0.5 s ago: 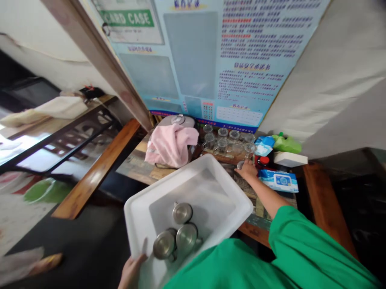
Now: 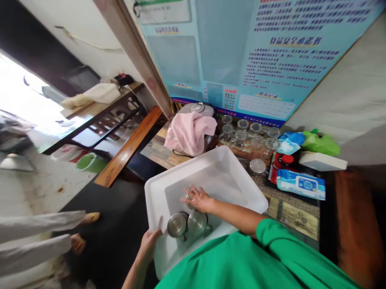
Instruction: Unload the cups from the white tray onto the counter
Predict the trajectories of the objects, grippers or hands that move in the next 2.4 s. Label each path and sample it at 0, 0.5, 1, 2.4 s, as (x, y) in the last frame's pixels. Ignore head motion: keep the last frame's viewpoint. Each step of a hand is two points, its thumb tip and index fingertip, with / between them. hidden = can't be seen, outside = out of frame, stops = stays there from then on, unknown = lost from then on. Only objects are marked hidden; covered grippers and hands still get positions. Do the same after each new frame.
white plastic tray: (199, 205) hidden hidden (191, 214)
steel mug: (191, 198) (228, 157) (242, 157) (244, 156)
steel mug: (197, 222) (197, 222) (197, 222) (222, 151)
right hand: (199, 205)/(183, 202) (232, 169)/(227, 151) (241, 163)/(236, 153) (223, 152)/(221, 144)

